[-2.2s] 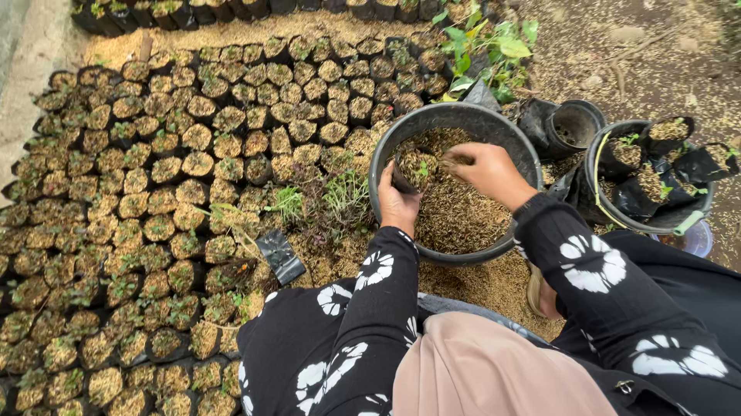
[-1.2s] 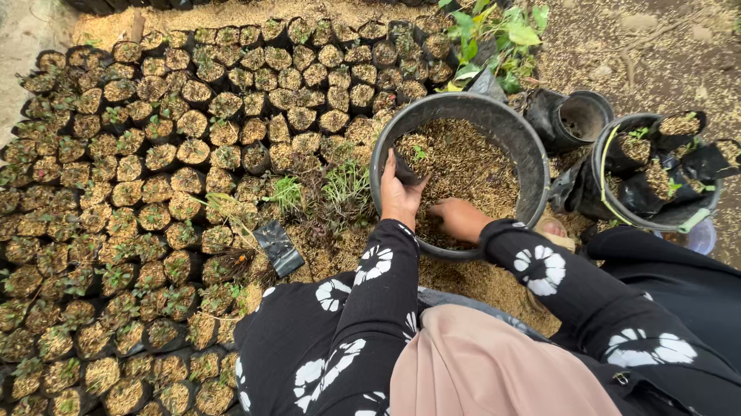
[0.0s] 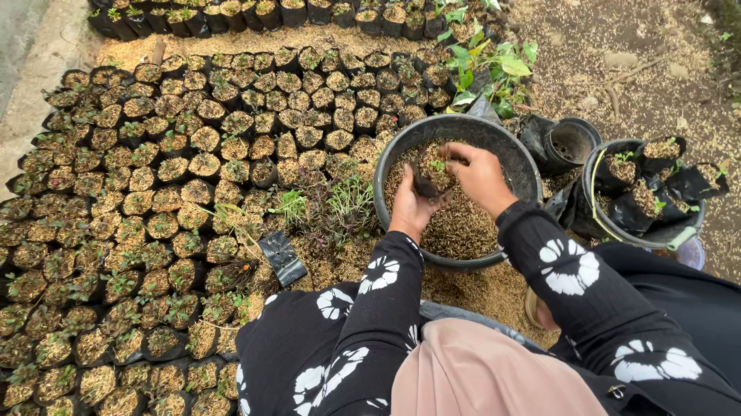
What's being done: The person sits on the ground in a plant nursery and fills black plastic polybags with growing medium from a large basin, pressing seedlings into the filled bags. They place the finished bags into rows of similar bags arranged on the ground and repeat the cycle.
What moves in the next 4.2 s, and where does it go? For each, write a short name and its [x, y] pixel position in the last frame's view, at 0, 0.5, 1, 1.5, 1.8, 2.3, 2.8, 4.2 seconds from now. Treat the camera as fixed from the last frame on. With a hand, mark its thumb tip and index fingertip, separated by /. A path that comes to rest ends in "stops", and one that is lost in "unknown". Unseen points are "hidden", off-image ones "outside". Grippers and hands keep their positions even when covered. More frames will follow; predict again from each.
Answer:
black polybag with soil and seedling: [431, 176] [416, 166] [421, 178] [427, 181] [421, 179] [436, 166] [442, 152] [468, 143]
left hand: [405, 166]/[421, 164] [389, 166]/[402, 161] [401, 171]/[410, 167] [401, 170]/[414, 167] [396, 174]/[409, 168] [409, 164]/[419, 154] [418, 168]/[410, 158] [443, 159]/[437, 145]
right hand: [449, 164]/[444, 146] [450, 189]/[443, 183] [461, 189]/[457, 183] [455, 163]/[450, 153] [446, 180]/[434, 168] [462, 159]/[459, 140] [466, 155]/[466, 155] [458, 171]/[477, 130]

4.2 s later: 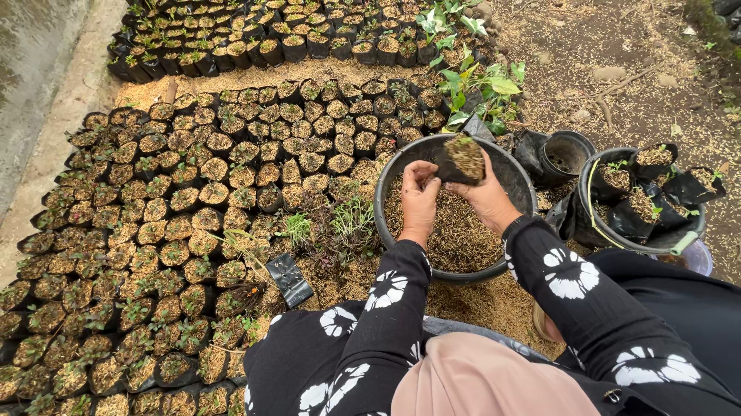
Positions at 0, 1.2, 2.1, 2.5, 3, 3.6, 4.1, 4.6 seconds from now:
black polybag with soil and seedling: [460, 161] [463, 160] [443, 143] [451, 136] [440, 146] [443, 165] [452, 176] [435, 163]
left hand: [437, 177]/[430, 164] [438, 165]/[449, 158] [420, 157]/[426, 149] [434, 158]/[435, 150] [416, 163]/[427, 153] [421, 167]/[417, 152] [418, 168]/[429, 157] [411, 170]/[427, 159]
right hand: [452, 187]/[467, 148] [494, 146]/[483, 132] [463, 170]/[471, 151] [475, 164]/[474, 151] [468, 169]/[469, 154] [468, 164]/[459, 159] [475, 157]/[467, 149] [472, 154]/[460, 146]

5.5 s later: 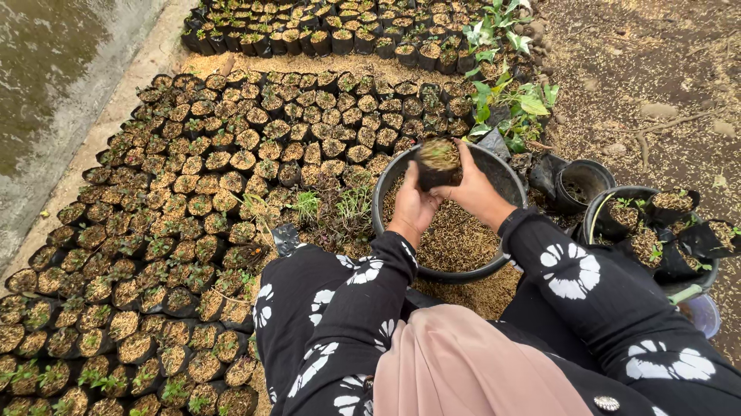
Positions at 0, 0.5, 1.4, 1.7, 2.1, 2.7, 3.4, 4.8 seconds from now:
black polybag with soil and seedling: [438, 164] [439, 164] [433, 168] [418, 169] [406, 172] [404, 177] [432, 197] [668, 204]
left hand: [412, 159]/[432, 153] [408, 162]/[430, 159] [400, 161]/[429, 154] [389, 166]/[418, 157] [375, 165]/[397, 155] [383, 167]/[394, 159] [407, 177]/[416, 175] [391, 182]/[398, 186]
right hand: [436, 191]/[457, 139] [436, 189]/[449, 131] [445, 192]/[449, 141] [451, 179]/[441, 142] [453, 192]/[448, 186] [456, 215]/[454, 215] [440, 182]/[433, 170] [641, 229]/[723, 191]

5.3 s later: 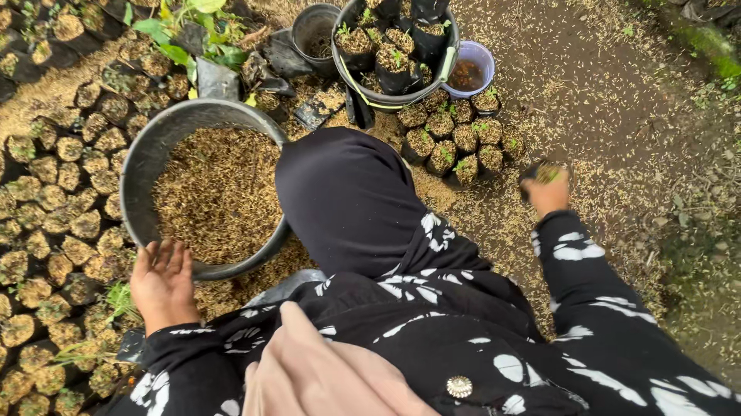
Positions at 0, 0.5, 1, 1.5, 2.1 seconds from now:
black polybag with soil and seedling: [541, 177] [484, 189] hidden hidden hidden
left hand: [138, 253]/[156, 243] [143, 268]/[155, 256] [41, 266]/[54, 257] outside [68, 390]/[77, 381]
right hand: [522, 178]/[549, 167] [465, 189]/[501, 174] [467, 107]/[472, 102] [210, 200]/[200, 191] [223, 230]/[200, 210]

